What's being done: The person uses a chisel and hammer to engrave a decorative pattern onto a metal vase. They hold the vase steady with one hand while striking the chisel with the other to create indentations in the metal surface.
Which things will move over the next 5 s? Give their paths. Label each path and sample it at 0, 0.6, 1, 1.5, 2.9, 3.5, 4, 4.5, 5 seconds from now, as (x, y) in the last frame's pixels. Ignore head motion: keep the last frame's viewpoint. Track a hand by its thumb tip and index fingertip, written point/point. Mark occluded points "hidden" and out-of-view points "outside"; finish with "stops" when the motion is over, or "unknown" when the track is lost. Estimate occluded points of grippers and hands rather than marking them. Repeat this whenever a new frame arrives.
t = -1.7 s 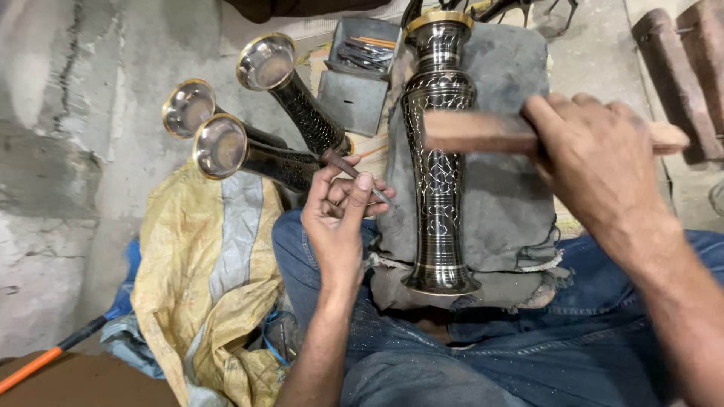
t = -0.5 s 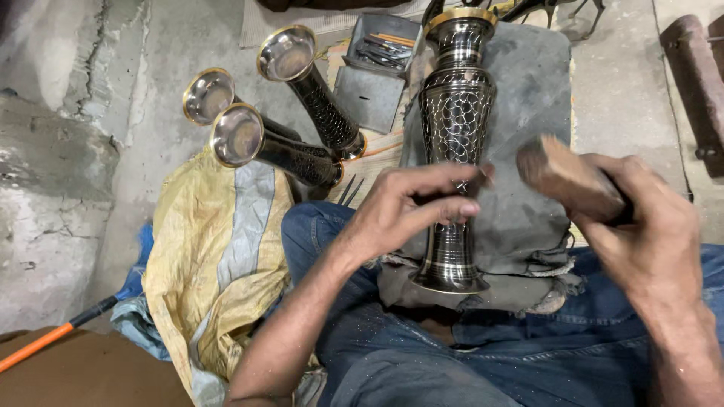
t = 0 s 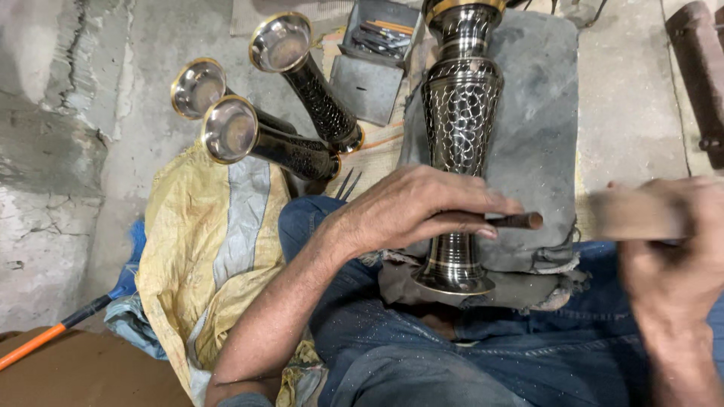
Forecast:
small metal chisel: (501, 220) (444, 184) (417, 195) (416, 210) (465, 193) (510, 203) (504, 224) (482, 198) (436, 182)
wooden block mallet: (650, 215) (548, 105) (484, 108) (457, 143) (539, 145) (681, 225) (610, 243) (649, 174) (509, 111)
left hand: (486, 235)/(514, 211) (447, 204)/(440, 169) (429, 204)/(416, 179) (429, 213)/(410, 211) (472, 213)/(451, 191) (489, 224)/(516, 192) (482, 237)/(521, 216) (466, 219)/(483, 191) (440, 195)/(440, 163)
right hand: (612, 199)/(636, 197) (563, 142)/(571, 111) (534, 122)/(507, 77) (500, 130)/(469, 83) (566, 154)/(578, 117) (617, 219)/(633, 214) (627, 213)/(648, 219) (613, 187)/(635, 173) (548, 109)/(528, 75)

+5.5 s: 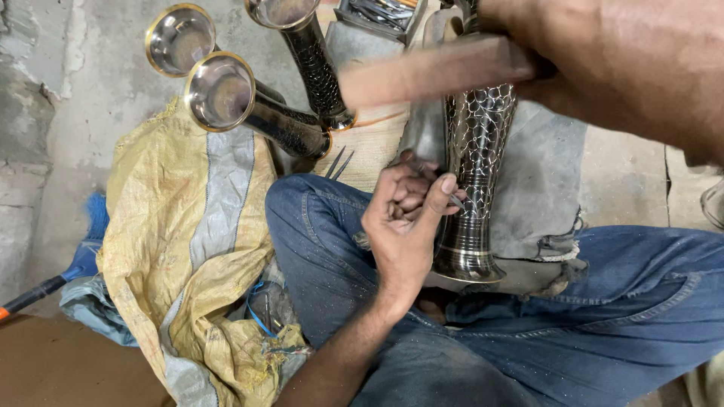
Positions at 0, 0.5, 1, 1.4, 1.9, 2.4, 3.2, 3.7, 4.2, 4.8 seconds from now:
small metal chisel: (433, 179) (440, 174) (444, 171) (455, 167) (401, 154) (500, 141) (562, 186) (554, 219) (551, 168) (547, 178)
wooden block mallet: (458, 68) (461, 91) (488, 73) (520, 61) (543, 221) (528, 278) (644, 224) (677, 283) (683, 252) (626, 196)
left hand: (445, 182)/(433, 168) (454, 183)/(435, 172) (458, 185)/(442, 172) (470, 182)/(455, 159) (413, 160)/(405, 146) (509, 177)/(507, 134) (545, 210)/(566, 176) (531, 233)/(566, 216) (537, 194)/(562, 152) (526, 203)/(549, 168)
right hand: (516, 86)/(504, 54) (505, 82)/(502, 54) (545, 94)/(523, 47) (558, 101)/(549, 49) (565, 247)/(566, 191) (527, 303)/(538, 250) (622, 244)/(661, 218) (616, 266)/(631, 272) (618, 246)/(645, 247) (613, 221)/(649, 204)

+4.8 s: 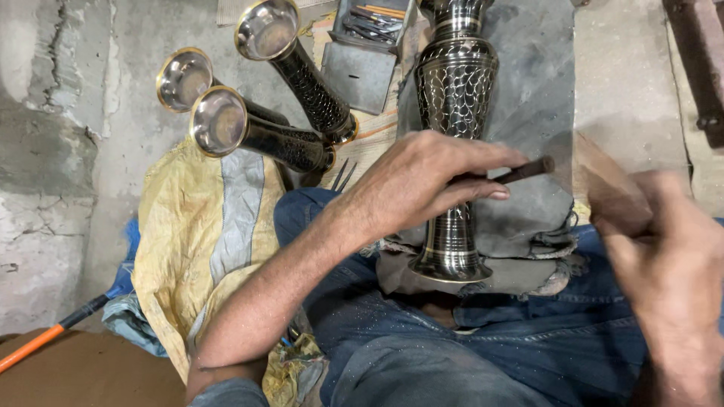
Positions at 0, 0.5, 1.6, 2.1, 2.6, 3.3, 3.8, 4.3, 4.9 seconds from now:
small metal chisel: (515, 175) (459, 150) (504, 205) (462, 155) (466, 164) (417, 154) (455, 156) (471, 176) (428, 155)
wooden block mallet: (611, 187) (550, 101) (649, 219) (671, 173) (575, 121) (488, 48) (561, 101) (652, 117) (550, 239)
left hand: (496, 202)/(516, 166) (463, 177)/(448, 142) (481, 217)/(512, 191) (458, 186)/(468, 150) (456, 188)/(466, 154) (431, 172)/(422, 148) (447, 184)/(447, 145) (450, 198)/(467, 163) (428, 183)/(432, 164)
right hand: (601, 213)/(635, 193) (575, 128)/(584, 94) (611, 222)/(630, 212) (636, 196)/(667, 173) (602, 133)/(617, 118) (508, 87)/(488, 39) (585, 116)/(588, 90) (618, 157)/(633, 158) (562, 266)/(567, 217)

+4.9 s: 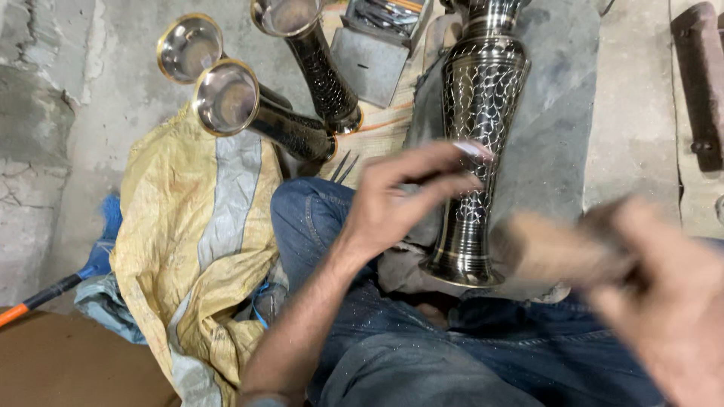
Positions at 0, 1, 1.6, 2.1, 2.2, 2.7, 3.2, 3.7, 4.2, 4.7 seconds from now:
small metal chisel: (464, 156) (504, 161) (487, 183) (523, 168) (535, 169) (555, 191) (562, 223) (525, 163) (524, 165) (482, 171)
wooden block mallet: (571, 251) (671, 88) (572, 126) (611, 114) (621, 137) (608, 192) (637, 224) (648, 213) (612, 154) (557, 115)
left hand: (461, 185)/(467, 166) (511, 188)/(496, 145) (503, 193)/(482, 169) (527, 196)/(514, 158) (537, 199)/(529, 156) (541, 223)/(553, 188) (546, 239)/(572, 212) (523, 198)/(526, 157) (513, 202)/(514, 156) (491, 196)/(474, 160)
right hand: (580, 279)/(591, 231) (636, 124)/(667, 78) (620, 118)/(641, 84) (621, 155)/(641, 126) (628, 159)/(649, 118) (604, 205)/(630, 198) (612, 208)/(633, 211) (621, 203)/(646, 202) (620, 179)/(641, 160) (590, 144)/(609, 111)

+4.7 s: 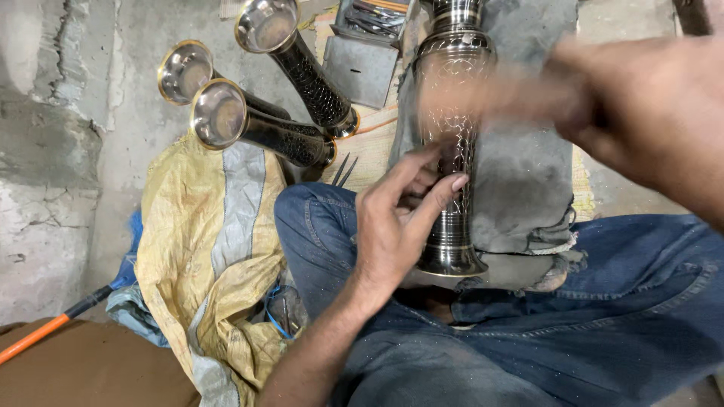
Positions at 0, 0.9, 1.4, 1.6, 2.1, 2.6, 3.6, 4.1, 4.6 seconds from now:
small metal chisel: (447, 161) (364, 167) (468, 138) (474, 137) (486, 142) (529, 134) (514, 125) (462, 136) (454, 143)
wooden block mallet: (520, 99) (475, 279) (577, 164) (573, 106) (618, 103) (625, 114) (615, 149) (563, 97) (539, 76)
large engraved black metal vase: (452, 133) (452, 133) (451, 116) stops
left hand: (457, 185)/(439, 151) (379, 169)/(365, 155) (478, 157)/(462, 118) (479, 161)/(462, 123) (488, 164)/(474, 132) (530, 162)/(534, 116) (507, 158)/(508, 117) (481, 154)/(470, 121) (466, 164)/(444, 147)
right hand: (556, 125)/(570, 90) (484, 291)/(492, 227) (573, 202)/(580, 166) (605, 144)/(619, 92) (634, 122)/(671, 77) (599, 151)/(624, 139) (585, 168)/(614, 158) (598, 106)/(628, 71) (581, 105)/(604, 72)

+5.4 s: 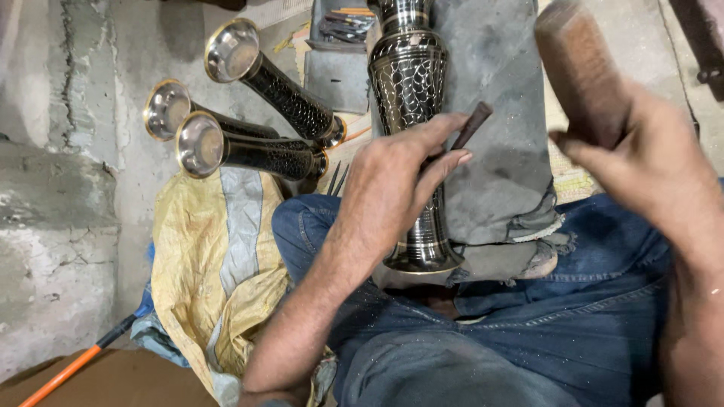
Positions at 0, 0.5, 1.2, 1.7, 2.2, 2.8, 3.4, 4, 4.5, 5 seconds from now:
small metal chisel: (466, 132) (481, 144) (494, 170) (429, 137) (409, 142) (439, 143) (478, 155) (465, 155) (433, 147) (399, 157)
wooden block mallet: (586, 81) (591, 135) (570, 191) (547, 117) (486, 58) (546, 75) (615, 136) (583, 181) (522, 108) (483, 52)
left hand: (468, 160)/(461, 118) (475, 173)/(478, 131) (479, 188)/(496, 157) (432, 167)/(421, 125) (423, 166)/(400, 138) (442, 173)/(427, 135) (467, 187)/(472, 146) (455, 187)/(462, 147) (435, 175)/(431, 130) (412, 180)/(390, 144)
right hand: (557, 153)/(563, 111) (553, 178)/(587, 158) (562, 230)/(594, 194) (551, 143)/(564, 96) (521, 93)/(528, 50) (536, 130)/(547, 92) (559, 190)/(582, 168) (567, 203)/(600, 180) (542, 130)/(551, 95) (500, 111)/(503, 66)

